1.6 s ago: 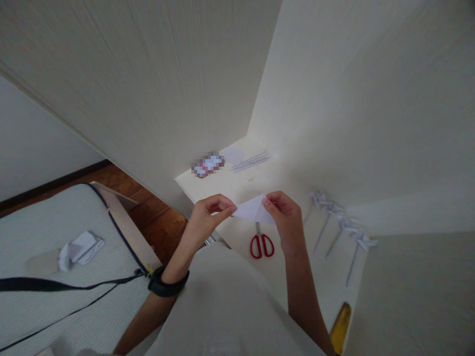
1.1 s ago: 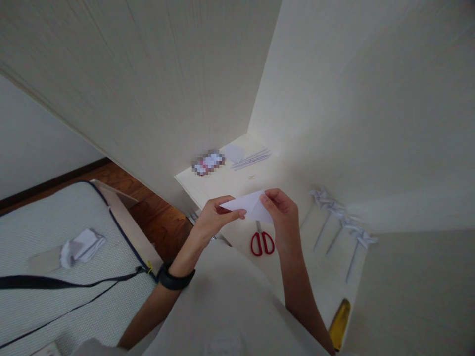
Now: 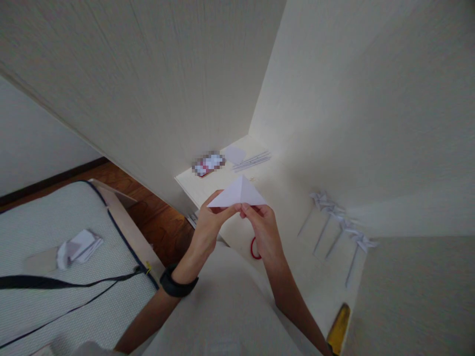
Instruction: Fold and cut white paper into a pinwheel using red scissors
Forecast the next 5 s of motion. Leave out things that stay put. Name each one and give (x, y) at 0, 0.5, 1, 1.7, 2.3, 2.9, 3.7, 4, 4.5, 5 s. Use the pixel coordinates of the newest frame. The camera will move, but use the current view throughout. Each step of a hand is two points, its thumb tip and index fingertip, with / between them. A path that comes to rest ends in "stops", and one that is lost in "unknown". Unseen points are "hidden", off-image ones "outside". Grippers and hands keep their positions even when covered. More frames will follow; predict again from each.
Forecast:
white square of paper with diagonal creases: (240, 194) (228, 189) (236, 190) (236, 192) (240, 193) (242, 194) (264, 190) (270, 188) (244, 192) (241, 190)
left hand: (244, 203)/(235, 197) (233, 197)/(226, 194) (238, 201)/(232, 193) (241, 203)/(233, 197) (241, 204)/(235, 197) (243, 205)/(236, 197) (232, 199)/(222, 196) (240, 204)/(235, 190) (248, 207)/(247, 214) (241, 203)/(239, 210)
right hand: (243, 203)/(243, 215) (254, 202)/(254, 211) (238, 205)/(241, 218) (253, 201)/(254, 211) (242, 205)/(243, 215) (245, 204)/(250, 217) (267, 199)/(271, 213) (270, 198)/(273, 211) (244, 205)/(245, 215) (267, 201)/(267, 208)

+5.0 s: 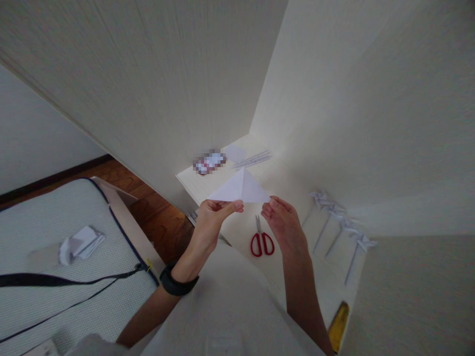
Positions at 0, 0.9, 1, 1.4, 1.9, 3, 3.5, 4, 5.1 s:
white square of paper with diagonal creases: (242, 189) (242, 191) (243, 193) (242, 196) (251, 197) (213, 152) (235, 157) (234, 179) (252, 182)
left hand: (243, 202)/(241, 209) (245, 203)/(244, 207) (246, 205)/(245, 210) (245, 209)/(242, 213) (257, 210)/(254, 217) (192, 158)/(189, 165) (197, 156)/(194, 164) (232, 188)/(230, 187) (253, 193)/(249, 199)
right hand: (269, 201)/(269, 207) (244, 203)/(242, 212) (245, 203)/(245, 215) (246, 205)/(248, 220) (254, 207)/(254, 219) (212, 159)/(217, 174) (233, 164)/(236, 179) (236, 183)/(237, 198) (252, 191)/(252, 204)

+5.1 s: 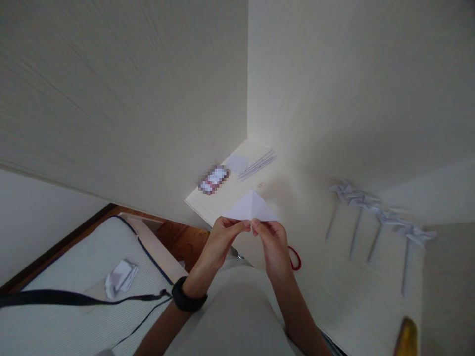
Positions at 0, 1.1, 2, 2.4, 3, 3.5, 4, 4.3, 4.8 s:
white square of paper with diagonal creases: (252, 208) (261, 204) (233, 208) (228, 203) (239, 208) (215, 199) (237, 206) stops
left hand: (254, 222)/(251, 228) (231, 213)/(227, 214) (236, 220)/(233, 228) (231, 216)/(228, 222) (242, 222)/(239, 231) (218, 211)/(213, 222) (239, 221)/(236, 229) (240, 223)/(238, 228) (237, 223)/(232, 226)
right hand: (252, 219)/(256, 233) (261, 213)/(263, 226) (250, 220)/(254, 233) (267, 214)/(270, 225) (240, 220)/(239, 231) (264, 214)/(268, 226) (237, 221)/(241, 231) (238, 221)/(242, 233) (260, 219)/(266, 230)

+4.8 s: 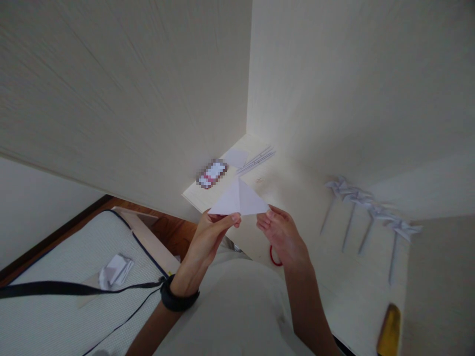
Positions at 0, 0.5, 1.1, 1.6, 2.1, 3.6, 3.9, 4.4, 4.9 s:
white square of paper with diagonal creases: (239, 200) (239, 200) (246, 202) (248, 204) (252, 205) (233, 198) (250, 203) (250, 205) (269, 202)
left hand: (241, 215)/(236, 218) (240, 212)/(236, 218) (250, 217)/(248, 229) (247, 220)/(245, 229) (216, 211)/(211, 213) (233, 210)/(226, 217) (248, 218)/(243, 223) (250, 222)/(243, 225) (218, 206)/(212, 216)
right hand: (265, 211)/(270, 222) (250, 218)/(252, 224) (247, 216)/(253, 231) (250, 219)/(256, 234) (255, 218)/(264, 234) (285, 210)/(289, 222) (249, 221)/(253, 225) (250, 220)/(255, 230) (269, 213)/(274, 230)

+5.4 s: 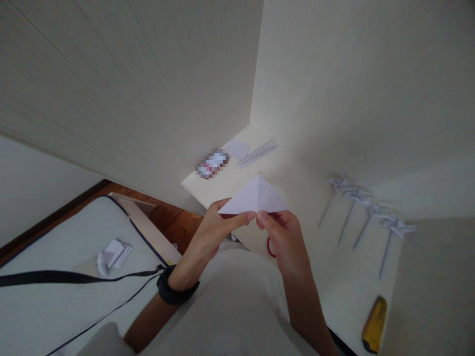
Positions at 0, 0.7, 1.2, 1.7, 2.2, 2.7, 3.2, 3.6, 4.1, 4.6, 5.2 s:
white square of paper with diagonal creases: (257, 198) (260, 198) (273, 195) (249, 219) (239, 211) (235, 209) (236, 206) (244, 210) (252, 212) (239, 219) (250, 218)
left hand: (258, 214)/(251, 211) (245, 214)/(239, 212) (239, 210)/(234, 209) (234, 195)/(248, 190) (229, 192)/(233, 186) (228, 192)/(230, 185) (222, 188)/(233, 183) (232, 194)/(238, 183) (239, 205)/(241, 185) (243, 207)/(238, 195) (252, 219)/(249, 207)
right hand: (256, 211)/(259, 225) (260, 212)/(264, 223) (270, 205)/(270, 212) (265, 217)/(257, 216) (273, 216)/(268, 210) (245, 228)/(244, 212) (254, 218)/(252, 216) (269, 213)/(267, 218) (283, 207)/(278, 213) (256, 215)/(258, 209) (262, 208)/(264, 210)

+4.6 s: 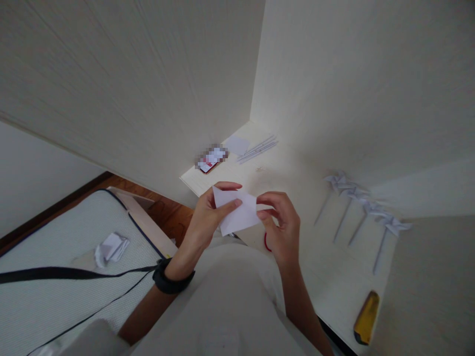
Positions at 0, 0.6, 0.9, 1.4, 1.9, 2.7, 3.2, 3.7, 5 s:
white square of paper with diagonal creases: (239, 212) (250, 210) (254, 212) (256, 220) (256, 219) (248, 216) (247, 213) (246, 206) (250, 203)
left hand: (243, 200)/(238, 188) (252, 212)/(249, 201) (252, 209)/(254, 205) (253, 209)/(257, 206) (254, 215)/(251, 204) (245, 208)/(247, 195) (245, 209)/(248, 190) (238, 199)/(235, 186) (251, 206)/(244, 197)
right hand: (256, 208)/(258, 202) (262, 202)/(263, 203) (266, 203)/(269, 202) (263, 204)/(264, 201) (276, 198)/(270, 193) (256, 206)/(254, 205) (252, 210)/(248, 208) (291, 198)/(288, 198) (268, 198)/(260, 205)

